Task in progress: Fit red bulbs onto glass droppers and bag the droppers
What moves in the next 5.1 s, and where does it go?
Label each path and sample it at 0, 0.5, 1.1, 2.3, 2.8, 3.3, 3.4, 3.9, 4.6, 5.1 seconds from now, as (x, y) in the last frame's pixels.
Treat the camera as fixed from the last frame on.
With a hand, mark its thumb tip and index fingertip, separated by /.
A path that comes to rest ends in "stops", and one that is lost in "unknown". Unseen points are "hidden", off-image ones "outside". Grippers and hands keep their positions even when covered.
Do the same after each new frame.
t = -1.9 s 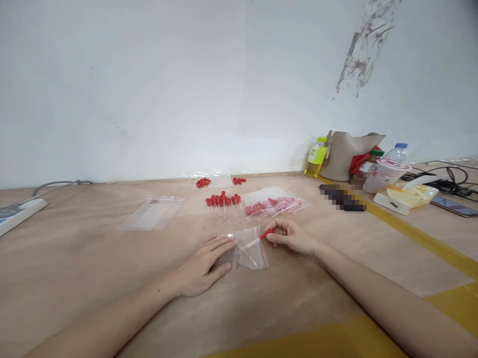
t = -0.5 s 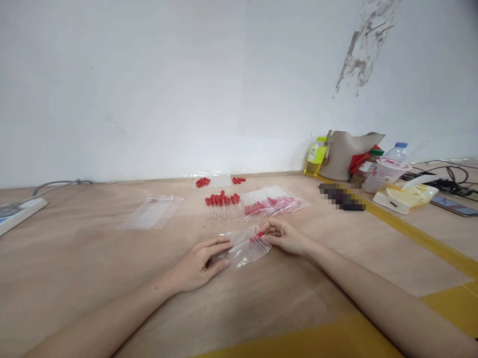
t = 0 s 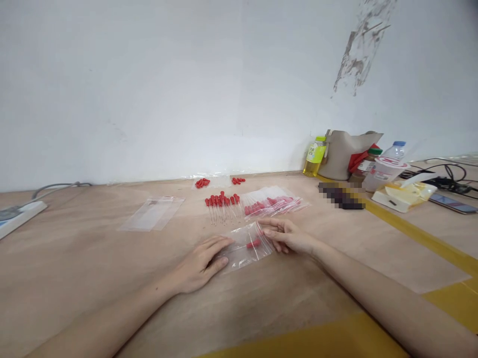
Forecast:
glass dropper with red bulb: hidden (242, 205) (287, 213) (247, 245) stops
glass dropper with red bulb: hidden hidden hidden hidden hidden (238, 199) (249, 192) (279, 216) (250, 241) (245, 242)
right hand: (264, 231)/(257, 224) (240, 204)/(242, 198) (282, 209)/(292, 199) (262, 241)/(260, 243) (253, 207)/(251, 208) (234, 196)/(236, 190) (248, 191)/(250, 183) (280, 210)/(285, 210) (260, 235)/(259, 241) (258, 233)/(259, 241)

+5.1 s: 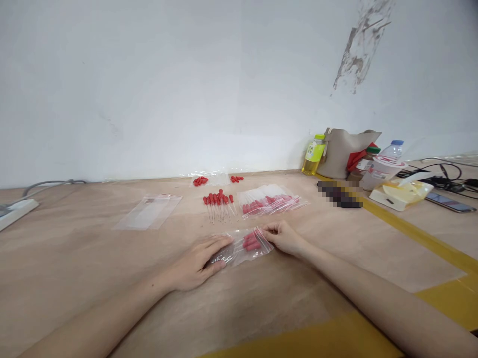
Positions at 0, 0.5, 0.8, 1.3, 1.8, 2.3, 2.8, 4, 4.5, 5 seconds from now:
glass dropper with red bulb: hidden (233, 206) (233, 206) (245, 192) (280, 216) (274, 222) (257, 236) (245, 243) stops
right hand: (257, 232)/(257, 239) (264, 227)/(270, 233) (238, 202)/(240, 198) (243, 190)/(243, 182) (278, 213)/(286, 205) (282, 214)/(283, 213) (265, 235)/(269, 233) (264, 226)/(262, 227) (224, 206)/(228, 200) (231, 197)/(230, 187)

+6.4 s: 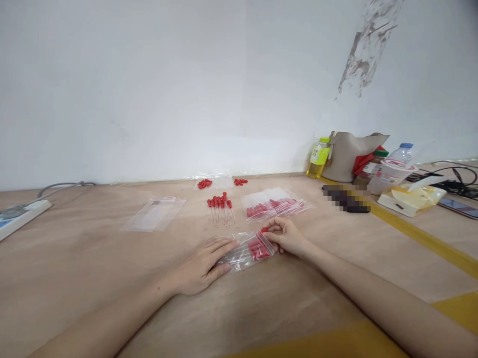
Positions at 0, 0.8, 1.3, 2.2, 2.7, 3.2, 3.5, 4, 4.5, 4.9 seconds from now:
clear zip bag: hidden (246, 250) (247, 250) (250, 250) (265, 197) (273, 201) (277, 200) stops
clear zip bag: (155, 214) (155, 214) (155, 214) (155, 214) (155, 214) (154, 214) (155, 217) (217, 249) (234, 259) (231, 251)
glass dropper with red bulb: (258, 235) (247, 240) (246, 240) (248, 241) hidden hidden hidden hidden hidden hidden
glass dropper with red bulb: hidden hidden hidden hidden hidden hidden (231, 211) (228, 205) (253, 196) (273, 221)
right hand: (261, 234)/(266, 230) (259, 230)/(258, 238) (258, 232)/(266, 230) (259, 237)/(260, 240) (278, 192)/(278, 192) (264, 203)/(276, 199) (247, 207)/(244, 206) (224, 197)/(228, 196) (253, 188)/(258, 182) (273, 212)/(279, 211)

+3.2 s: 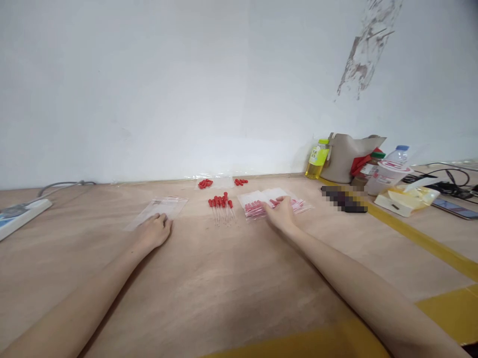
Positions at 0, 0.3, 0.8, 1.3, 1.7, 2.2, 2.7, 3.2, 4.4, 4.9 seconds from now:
clear zip bag: (157, 213) (157, 216) (221, 246) (238, 256) (235, 249) (239, 248) stops
glass dropper with red bulb: hidden (232, 211) (229, 205) (254, 196) (273, 220) (258, 243) (247, 247) (247, 248) (243, 253) (243, 253)
glass dropper with red bulb: hidden hidden hidden hidden hidden hidden hidden hidden (234, 210) (278, 214)
left hand: (171, 219)/(168, 222) (167, 222)/(168, 226) (215, 268)/(223, 269) (230, 271)/(227, 274) (228, 262)/(241, 260) (230, 266)/(237, 244) (230, 263)/(238, 247) (221, 267)/(231, 249) stops
right hand: (264, 203)/(277, 199) (248, 206)/(246, 205) (225, 197)/(229, 196) (254, 188)/(258, 182) (274, 212)/(279, 211) (268, 246)/(266, 241) (258, 248)/(258, 242) (261, 244)/(259, 242) (235, 210)/(235, 208) (274, 213)/(283, 200)

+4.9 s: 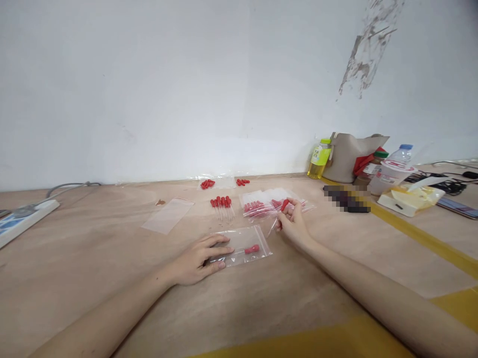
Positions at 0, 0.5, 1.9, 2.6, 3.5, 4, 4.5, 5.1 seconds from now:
glass dropper with red bulb: (280, 214) (257, 237) (245, 248) stops
glass dropper with red bulb: hidden hidden (233, 203) (261, 230) (243, 244) stops
glass dropper with red bulb: hidden hidden hidden hidden hidden (232, 210) (255, 198) (268, 222)
left hand: (224, 265)/(235, 251) (224, 264)/(233, 236) (224, 266)/(236, 249) (224, 264)/(234, 238) (224, 266)/(235, 243) (225, 265)/(236, 245) (224, 264)/(237, 245) (224, 265)/(234, 238)
right hand: (276, 212)/(285, 200) (266, 234)/(270, 233) (231, 204)/(234, 197) (267, 222)/(271, 219) (264, 231)/(259, 230) (233, 209)/(234, 202) (253, 200)/(260, 183) (273, 214)/(278, 212)

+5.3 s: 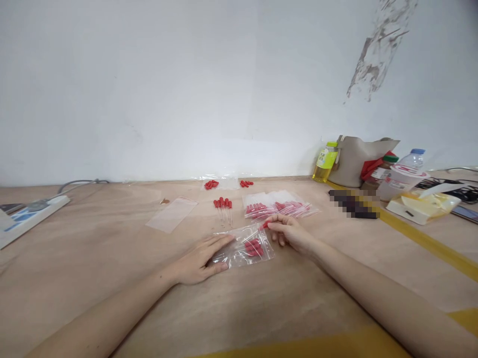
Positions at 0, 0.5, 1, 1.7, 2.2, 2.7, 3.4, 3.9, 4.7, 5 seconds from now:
glass dropper with red bulb: (258, 230) (248, 238) (241, 239) stops
glass dropper with red bulb: hidden hidden (230, 211) (231, 211) (243, 202) (280, 215) (262, 237) (257, 234) (244, 242) (245, 244)
left hand: (227, 266)/(236, 237) (226, 266)/(236, 239) (226, 266)/(239, 248) unknown
right hand: (268, 226)/(269, 223) (259, 234)/(257, 235) (262, 228)/(260, 229) (235, 207)/(235, 203) (241, 201)/(245, 190) (279, 216)/(287, 206) (266, 228)/(268, 225) (264, 233)/(267, 228) (262, 224)/(262, 227) (256, 233)/(261, 238)

